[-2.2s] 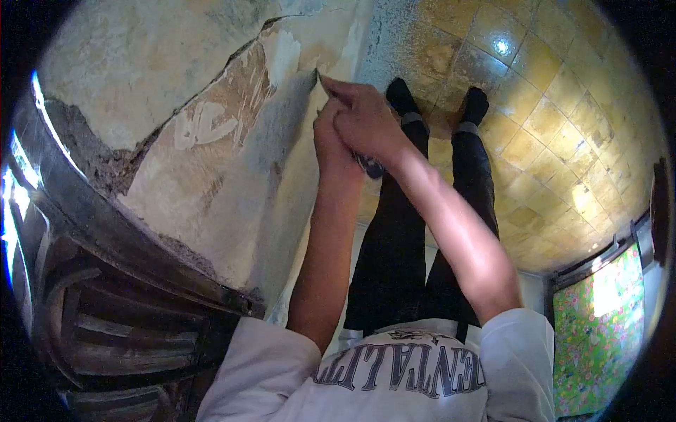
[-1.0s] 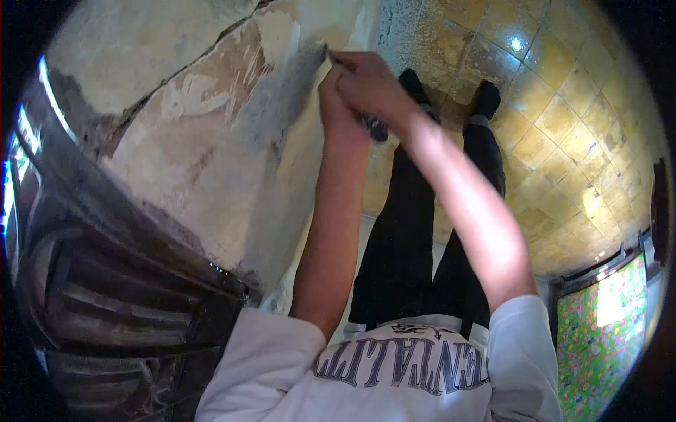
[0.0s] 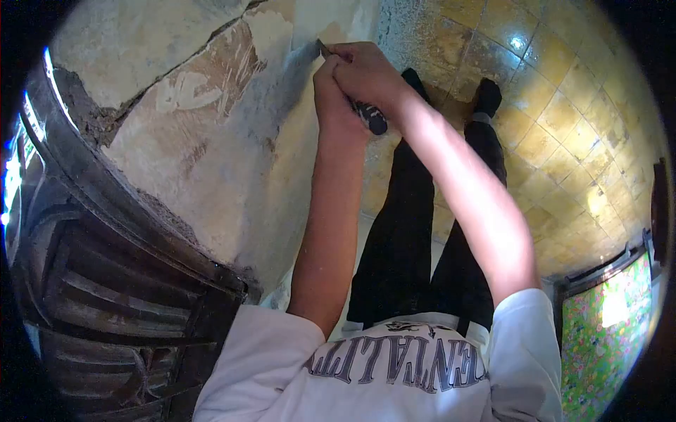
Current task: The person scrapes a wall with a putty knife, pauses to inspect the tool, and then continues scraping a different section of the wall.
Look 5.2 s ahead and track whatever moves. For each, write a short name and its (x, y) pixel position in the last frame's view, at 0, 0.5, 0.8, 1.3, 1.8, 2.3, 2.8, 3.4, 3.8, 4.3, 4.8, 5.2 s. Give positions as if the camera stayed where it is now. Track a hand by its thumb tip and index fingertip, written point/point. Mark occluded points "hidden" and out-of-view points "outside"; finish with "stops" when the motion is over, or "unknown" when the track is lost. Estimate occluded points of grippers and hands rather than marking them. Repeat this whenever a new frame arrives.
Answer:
putty knife with black-and-white patterned handle: (348, 87) (344, 92) (343, 105) (352, 91) (348, 92) (349, 92) (352, 77) (345, 97) (403, 128) (447, 215) (382, 417) (330, 412)
left hand: (340, 56)/(356, 51) (327, 65)/(352, 58) (336, 84)/(348, 79) (346, 73)/(359, 67) (338, 69)/(354, 65) (334, 69)/(357, 56) (338, 58)/(353, 50) (339, 72)/(354, 66) (390, 107)/(404, 106) (434, 195)/(459, 203) (372, 415)/(395, 396) (338, 400)/(343, 392)
right hand: (335, 67)/(327, 55) (332, 74)/(325, 56) (334, 86)/(326, 64) (345, 80)/(335, 57) (339, 73)/(330, 51) (343, 74)/(331, 50) (340, 57)/(335, 41) (335, 77)/(326, 50) (396, 111)/(385, 77) (448, 240)/(421, 183) outside outside

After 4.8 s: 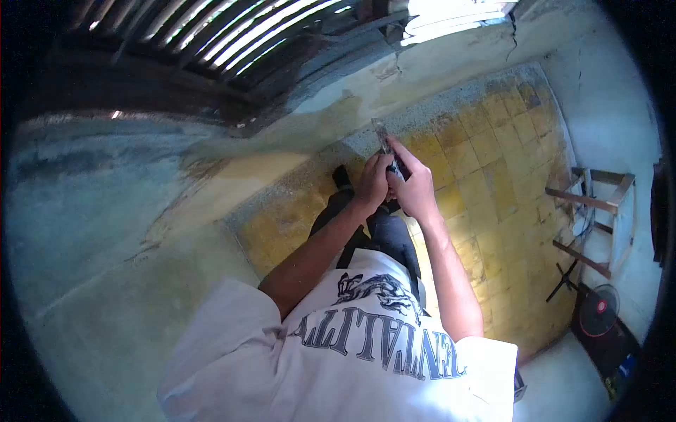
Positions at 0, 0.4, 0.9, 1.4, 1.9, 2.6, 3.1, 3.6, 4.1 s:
putty knife with black-and-white patterned handle: (391, 161) (342, 164) (218, 198) (249, 218) (309, 244) (341, 233) (297, 222) (312, 175) (309, 163)
left hand: (388, 157)/(392, 161) (342, 168)/(351, 163) (210, 199)/(227, 196) (236, 212)/(254, 206) (287, 249)/(307, 227) (302, 228)/(313, 230) (274, 213)/(288, 212) (310, 168)/(286, 174) (310, 159)/(298, 160)
right hand: (393, 172)/(394, 141) (339, 188)/(335, 150) (232, 217)/(214, 185) (259, 235)/(243, 205) (333, 269)/(324, 243) (352, 259)/(351, 247) (305, 240)/(305, 239) (317, 176)/(321, 183) (313, 161)/(321, 169)

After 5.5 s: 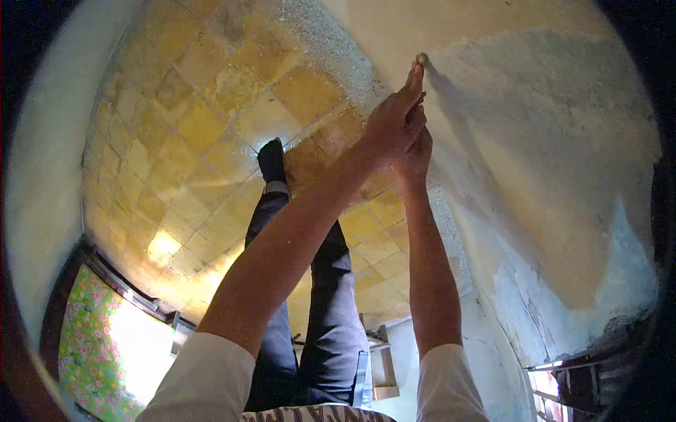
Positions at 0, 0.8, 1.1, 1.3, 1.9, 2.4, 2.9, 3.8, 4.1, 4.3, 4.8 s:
putty knife with black-and-white patterned handle: (418, 103) (418, 99) (419, 94) (423, 113) (430, 117) (428, 119) (424, 113) (432, 100) (435, 108) (440, 105) (487, 134)
left hand: (418, 113)/(415, 68) (418, 110)/(417, 64) (418, 112)/(416, 63) (420, 124)/(420, 72) (428, 127)/(431, 76) (427, 134)/(430, 84) (424, 125)/(428, 73) (435, 114)/(436, 62) (437, 120)/(441, 64) (444, 104)/(440, 50) (495, 141)/(484, 53)
right hand: (389, 124)/(401, 108) (396, 117)/(397, 108) (396, 115)/(397, 106) (395, 128)/(400, 118) (398, 135)/(407, 128) (399, 135)/(405, 126) (387, 129)/(402, 115) (399, 120)/(412, 109) (395, 130)/(411, 117) (400, 131)/(425, 112) (505, 164)/(456, 185)

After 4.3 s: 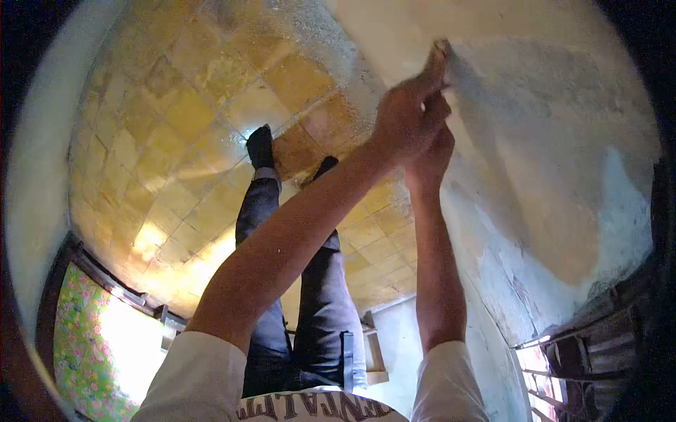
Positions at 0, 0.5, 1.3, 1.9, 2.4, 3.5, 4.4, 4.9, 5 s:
putty knife with black-and-white patterned handle: (433, 95) (477, 120) (524, 127) (534, 118) (576, 205) (556, 142) (505, 109) (511, 147) (497, 131)
left hand: (438, 94)/(436, 47) (483, 126)/(477, 54) (537, 147)/(538, 43) (565, 131)/(548, 33) (593, 189)/(613, 90) (589, 133)/(583, 28) (526, 121)/(525, 35) (530, 140)/(535, 58) (523, 130)/(527, 50)
right hand: (395, 117)/(418, 100) (492, 144)/(451, 161) (452, 182)/(485, 150) (456, 179)/(500, 132) (471, 239)/(521, 179) (478, 203)/(504, 170) (418, 168)/(476, 123) (433, 188)/(464, 159) (427, 181)/(457, 152)

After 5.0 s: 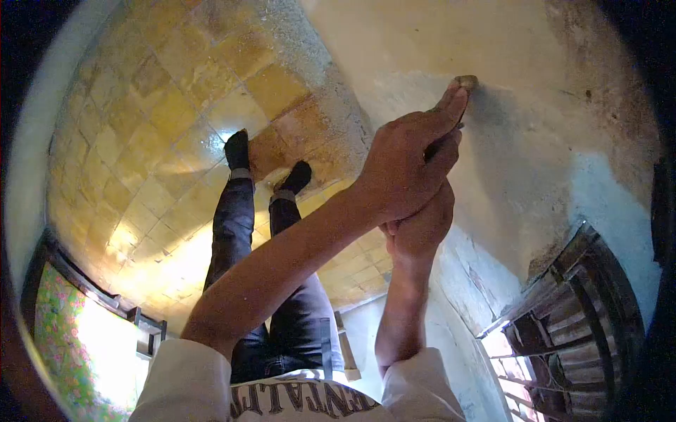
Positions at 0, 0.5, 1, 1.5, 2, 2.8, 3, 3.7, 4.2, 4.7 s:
putty knife with black-and-white patterned handle: (436, 147) (440, 157) (425, 110) (397, 117) (388, 121) (374, 96) (374, 124) (376, 96) (376, 109) (378, 106)
left hand: (455, 146)/(463, 90) (460, 148)/(470, 100) (441, 110)/(437, 68) (416, 105)/(413, 78) (395, 117)/(395, 92) (385, 89)/(383, 80) (382, 103)/(388, 95) (392, 97)/(378, 70) (383, 107)/(378, 97) (390, 92)/(389, 93)
right hand: (384, 182)/(408, 161) (408, 178)/(406, 174) (412, 138)/(400, 151) (398, 132)/(379, 151) (374, 129)/(368, 145) (367, 104)/(365, 122) (382, 122)/(364, 131) (365, 114)/(375, 114) (359, 131)/(361, 135) (369, 116)/(369, 123)

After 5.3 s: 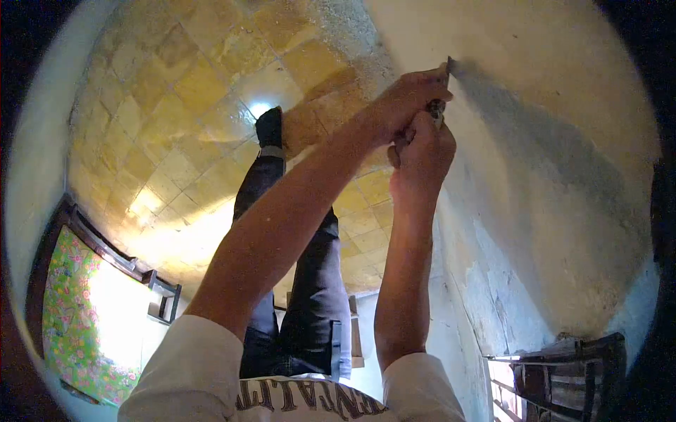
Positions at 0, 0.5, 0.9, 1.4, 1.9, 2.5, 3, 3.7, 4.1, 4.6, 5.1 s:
putty knife with black-and-white patterned handle: (436, 105) (434, 105) (426, 87) (431, 104) (423, 95) (431, 106) (423, 79) (418, 86) (422, 73) (417, 118) (425, 122)
left hand: (446, 92)/(439, 95) (443, 94)/(442, 92) (435, 75)/(437, 79) (444, 106)/(443, 110) (434, 86)/(434, 90) (450, 96)/(449, 92) (439, 83)/(433, 82) (432, 75)/(429, 78) (437, 69)/(435, 71) (429, 106)/(428, 112) (427, 128)/(426, 115)
right hand: (420, 97)/(413, 117) (414, 96)/(410, 109) (410, 96)/(407, 109) (416, 114)/(415, 130) (414, 99)/(410, 112) (422, 113)/(417, 125) (410, 83)/(404, 100) (402, 81)/(398, 94) (408, 80)/(402, 93) (408, 121)/(406, 129) (414, 138)/(428, 133)

